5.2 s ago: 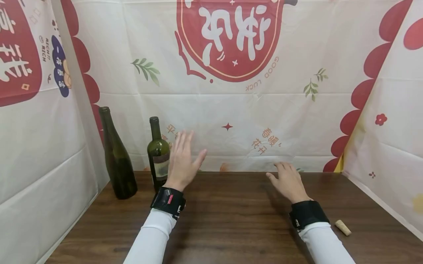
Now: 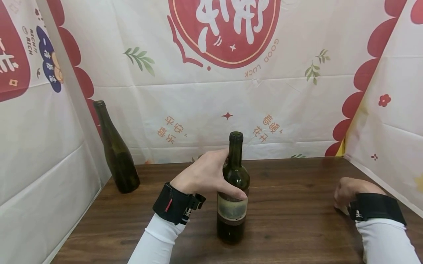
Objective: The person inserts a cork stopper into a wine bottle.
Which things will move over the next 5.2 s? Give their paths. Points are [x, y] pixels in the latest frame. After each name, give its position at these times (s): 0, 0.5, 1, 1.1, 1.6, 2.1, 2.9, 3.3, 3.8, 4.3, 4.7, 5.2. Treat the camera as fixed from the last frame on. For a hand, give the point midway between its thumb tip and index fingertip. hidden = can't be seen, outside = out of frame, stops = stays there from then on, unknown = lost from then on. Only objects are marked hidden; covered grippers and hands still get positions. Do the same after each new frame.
tan cork stopper: hidden hidden hidden hidden hidden hidden [248, 132] [245, 130] [239, 134] [238, 135] stops
left hand: [250, 180] [253, 183] [253, 185] [253, 185] [252, 187] [252, 187] stops

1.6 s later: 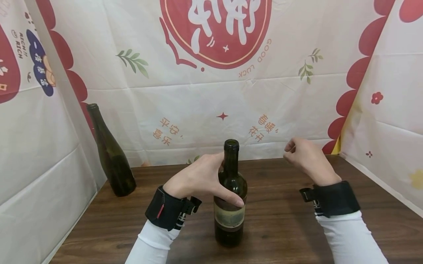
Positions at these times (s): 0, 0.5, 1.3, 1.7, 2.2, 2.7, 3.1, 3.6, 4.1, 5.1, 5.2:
tan cork stopper: hidden hidden [241, 131] [237, 129] [231, 133] [231, 135] [230, 136] [229, 137] [230, 138] stops
right hand: [294, 154] [274, 143] [250, 127] [246, 126] [239, 130] [240, 131] [239, 134] [239, 136] [240, 140] [241, 125] [237, 128]

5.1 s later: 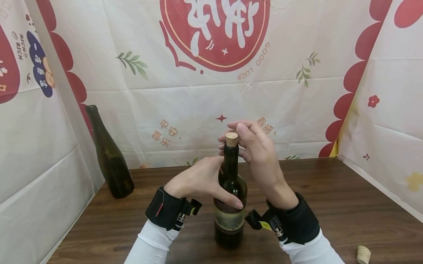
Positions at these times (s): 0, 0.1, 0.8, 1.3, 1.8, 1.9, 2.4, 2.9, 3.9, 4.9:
green wine bottle with broad shoulders and label: [230, 202] [230, 202] [231, 203] [230, 203] [231, 203] [231, 203] [232, 203] [232, 204] [233, 202] [260, 169]
tan cork stopper: [231, 139] [232, 140] [232, 140] [232, 141] [233, 142] [232, 142] [233, 143] [234, 143] [235, 139] [272, 113]
left hand: [247, 187] [248, 183] [239, 192] [239, 192] [241, 192] [241, 192] [241, 192] [246, 189] [247, 187] [184, 139]
right hand: [239, 127] [236, 129] [235, 145] [235, 145] [235, 146] [235, 146] [236, 146] [233, 145] [236, 166] [268, 131]

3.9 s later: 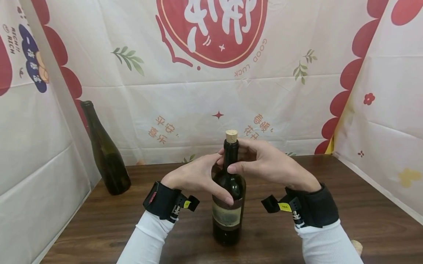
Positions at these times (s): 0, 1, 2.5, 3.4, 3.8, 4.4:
green wine bottle with broad shoulders and label: [229, 198] [256, 166] [293, 150] [297, 151] [299, 152] [301, 152]
tan cork stopper: [231, 136] [268, 110] [312, 103] [316, 104] stops
left hand: [243, 183] [181, 136] [111, 139] [109, 146] [110, 147] [115, 146]
right hand: [232, 163] [264, 128] [310, 113] [315, 114] [319, 117] [335, 113]

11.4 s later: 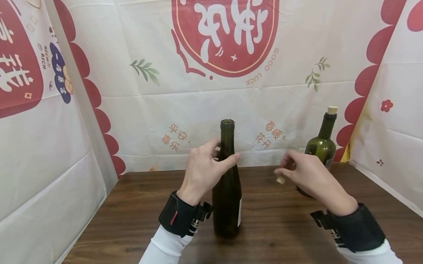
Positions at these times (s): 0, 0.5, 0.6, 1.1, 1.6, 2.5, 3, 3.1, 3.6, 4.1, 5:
slender tapered green wine bottle: [227, 186] [232, 190] [233, 192] [236, 195] [237, 195] [237, 195] [237, 195] [237, 195] [237, 195] [241, 198] [240, 197]
tan cork stopper: [282, 178] [257, 148] [255, 144] [256, 127] [252, 119] [241, 124] [239, 124] [239, 124] [239, 125] [245, 124] [244, 125]
left hand: [241, 152] [246, 156] [247, 157] [251, 161] [252, 162] [252, 162] [252, 162] [253, 162] [253, 163] [256, 170] [252, 174]
right hand: [285, 172] [265, 142] [264, 138] [269, 120] [266, 112] [251, 117] [244, 121] [245, 121] [245, 119] [244, 121] [248, 129]

